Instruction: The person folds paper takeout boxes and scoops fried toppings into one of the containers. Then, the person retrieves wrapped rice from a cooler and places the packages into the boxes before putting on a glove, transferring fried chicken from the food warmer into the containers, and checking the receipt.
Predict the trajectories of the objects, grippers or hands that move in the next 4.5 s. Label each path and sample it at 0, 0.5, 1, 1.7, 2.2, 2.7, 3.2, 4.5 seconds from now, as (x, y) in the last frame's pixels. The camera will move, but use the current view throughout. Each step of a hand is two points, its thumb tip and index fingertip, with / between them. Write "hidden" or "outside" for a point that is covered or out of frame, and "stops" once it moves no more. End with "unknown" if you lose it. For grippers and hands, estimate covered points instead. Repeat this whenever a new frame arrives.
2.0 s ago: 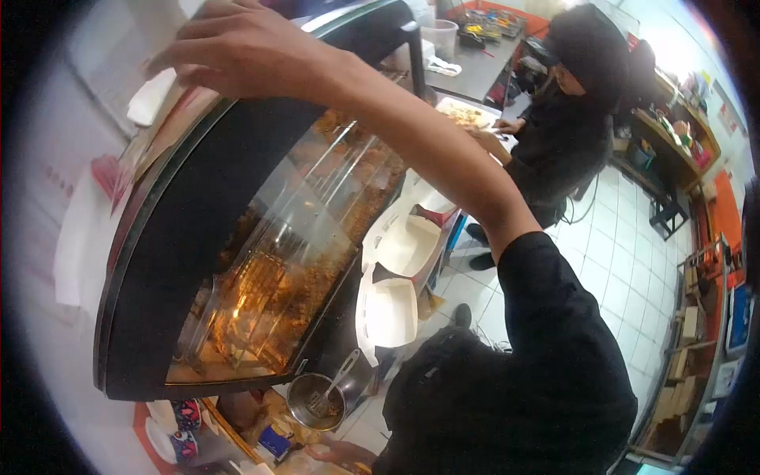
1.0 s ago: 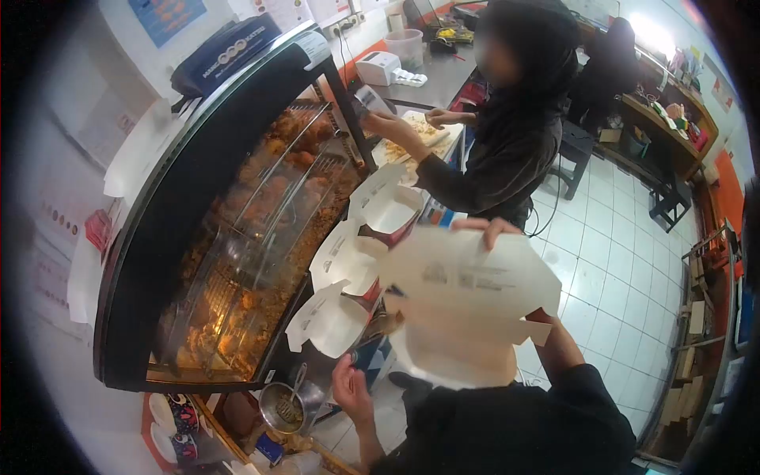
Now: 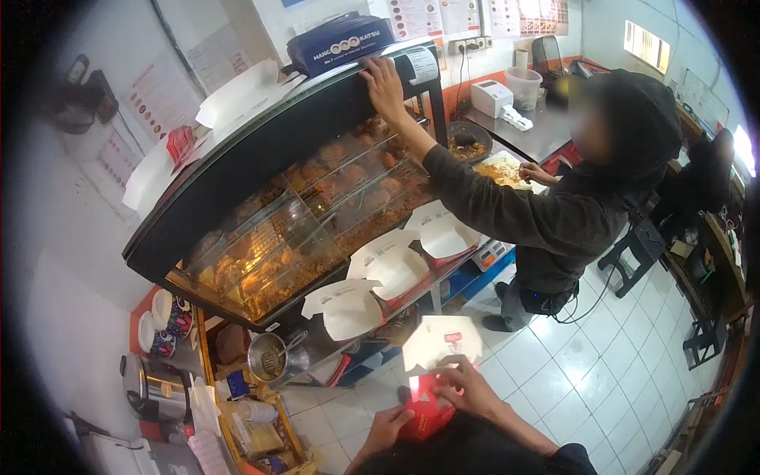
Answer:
red and white paper takeout box: (435, 378) (437, 382) (433, 387) (425, 395) (431, 386) (417, 355) (391, 273) (440, 230)
left hand: (414, 411)/(417, 407) (423, 414)/(426, 411) (424, 413)/(426, 409) (417, 420)/(421, 419) (405, 420)/(411, 420) (402, 386)/(405, 390) (393, 325)/(394, 318) (414, 231)/(415, 225)
right hand: (436, 390)/(432, 371) (434, 405)/(424, 385) (435, 413)/(427, 399) (436, 418)/(423, 412) (431, 420)/(416, 406) (417, 383)/(403, 372) (427, 294)/(418, 292) (487, 239)/(469, 225)

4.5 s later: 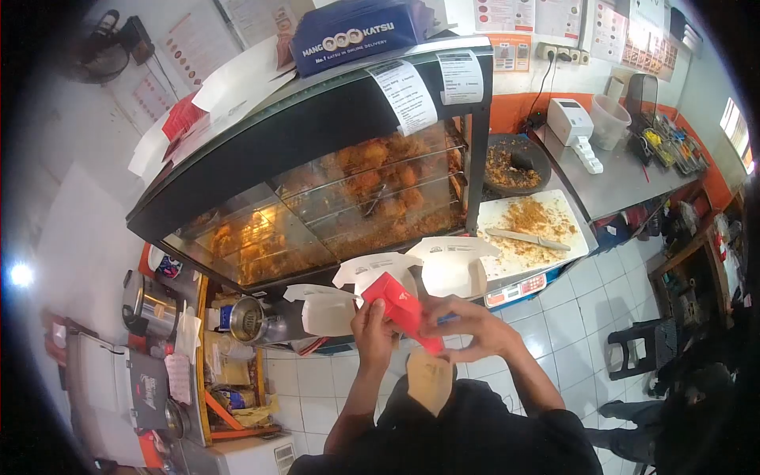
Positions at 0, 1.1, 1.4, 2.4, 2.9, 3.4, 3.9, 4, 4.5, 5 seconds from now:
red and white paper takeout box: (401, 315) (382, 298) (380, 302) (344, 343) (309, 368) (373, 356) hidden hidden hidden hidden
left hand: (378, 299)/(385, 288) (387, 316)/(382, 296) (403, 322)/(397, 302) (338, 373)/(349, 353) (346, 415)/(348, 411) (363, 378)/(360, 371) unknown
right hand: (444, 352)/(428, 333) (425, 335)/(420, 320) (426, 332)/(429, 317) (409, 333)/(393, 323) (353, 355)/(341, 345) (408, 350)/(392, 343) (358, 427)/(328, 418) (352, 454)/(313, 447) outside outside

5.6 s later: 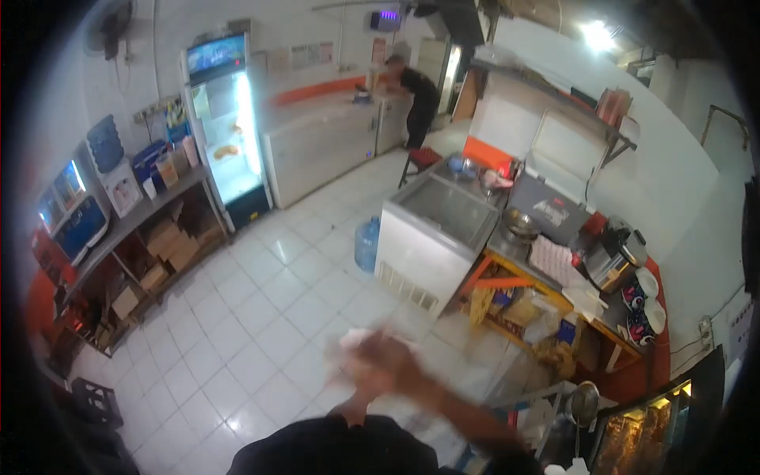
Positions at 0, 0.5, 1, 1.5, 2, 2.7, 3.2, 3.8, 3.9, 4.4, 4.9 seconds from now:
red and white paper takeout box: hidden hidden hidden hidden hidden hidden hidden (459, 373) (488, 374) (576, 349) (610, 342)
right hand: (336, 382)/(328, 356) (408, 221)/(370, 177) (349, 429)/(335, 417) (341, 421)/(343, 418) (350, 411)/(347, 401) (355, 407)/(353, 406) (351, 417)/(352, 415) (560, 441)/(547, 443) (564, 440)/(554, 440) (575, 420)/(571, 419) (564, 425)/(563, 427)

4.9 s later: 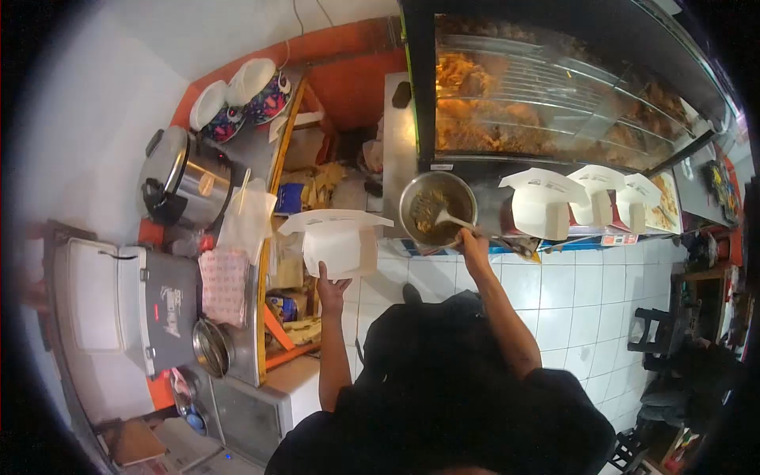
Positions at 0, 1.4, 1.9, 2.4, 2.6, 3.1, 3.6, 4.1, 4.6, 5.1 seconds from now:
red and white paper takeout box: (337, 245) (410, 250) hidden hidden hidden hidden hidden hidden hidden hidden
small steel mixing bowl: (437, 209) (298, 328) (240, 429) (256, 418) (247, 420) (245, 433) (261, 451) (279, 469) outside (238, 457)
slotted metal spatula: (465, 224) (313, 329) (222, 418) (228, 401) (220, 406) (220, 419) (235, 441) (251, 461) (241, 471) (223, 468)
paper box with green and orange lid: hidden hidden hidden hidden hidden hidden hidden outside (219, 466) (219, 466)
left hand: (322, 263)/(333, 259) (305, 355)/(305, 352) (257, 444)/(259, 440) (270, 425)/(275, 423) (264, 427)/(268, 423) (264, 437)/(266, 433) unknown
right hand: (460, 232)/(462, 229) (329, 327)/(326, 318) (175, 359)/(171, 359) unknown

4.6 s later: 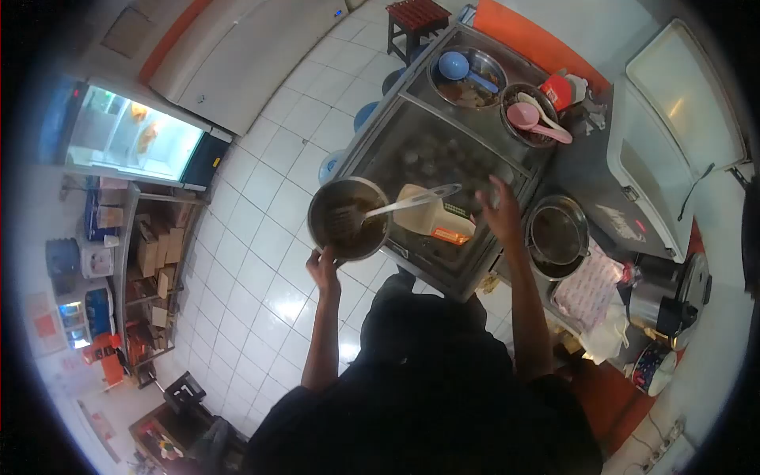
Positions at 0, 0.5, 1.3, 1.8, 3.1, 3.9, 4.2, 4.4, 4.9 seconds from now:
small steel mixing bowl: (349, 218) (407, 192) (421, 166) (419, 176) (427, 182) (418, 187) stops
slotted metal spatula: (386, 209) (419, 205) (434, 186) (444, 202) (444, 212) (436, 212) (432, 240) (425, 235) (440, 202)
left hand: (328, 246)/(332, 242) (371, 188)/(371, 193) (393, 142)/(386, 149) (401, 153)/(399, 150) (405, 190)/(405, 188) (398, 195)/(396, 198) (400, 192)/(403, 188) (406, 196)/(416, 192) (409, 197)/(400, 192)
right hand: (476, 199)/(494, 178) (456, 240)/(455, 232) (464, 238)/(461, 209) (464, 240)/(463, 223) (454, 250)/(457, 226) (447, 252)/(451, 232) (452, 277)/(453, 260) (443, 269)/(445, 257) (451, 255)/(457, 239)

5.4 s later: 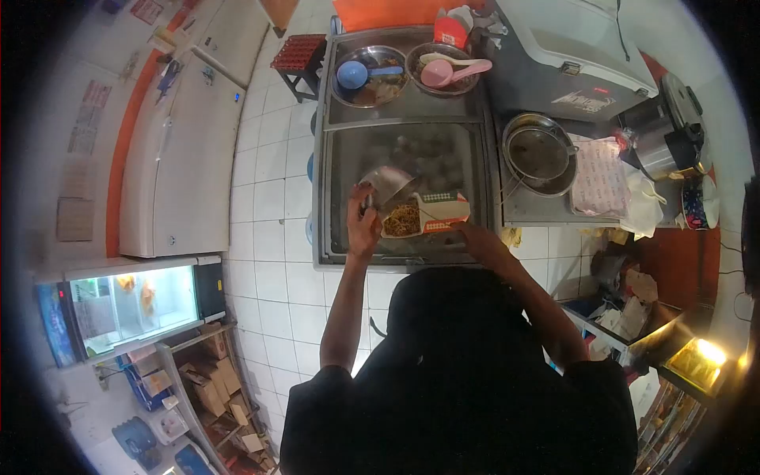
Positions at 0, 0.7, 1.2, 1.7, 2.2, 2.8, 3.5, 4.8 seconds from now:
small steel mixing bowl: (387, 190) (362, 188) (383, 195) (355, 102) (326, 124) (325, 102) (355, 87) (355, 87)
slotted metal spatula: (417, 204) (421, 211) (410, 214) (375, 123) (337, 142) (334, 117) (364, 104) (364, 104)
round wire mesh strainer: (538, 153) (538, 153) (538, 153) (538, 153) (538, 153) (538, 153) (538, 153) (646, 174)
left hand: (374, 212)/(372, 213) (348, 203)/(347, 199) (352, 206)/(349, 213) (329, 118)/(327, 117) (308, 143)/(308, 144) (305, 123)/(308, 127) (342, 140)/(338, 139) (379, 233)/(373, 226)
right hand: (459, 233)/(455, 224) (463, 233)/(457, 223) (433, 237)/(427, 217) (482, 245)/(482, 233) (486, 246)/(488, 240) (483, 249)/(487, 247) (474, 245)/(477, 234) (657, 204)/(654, 198)

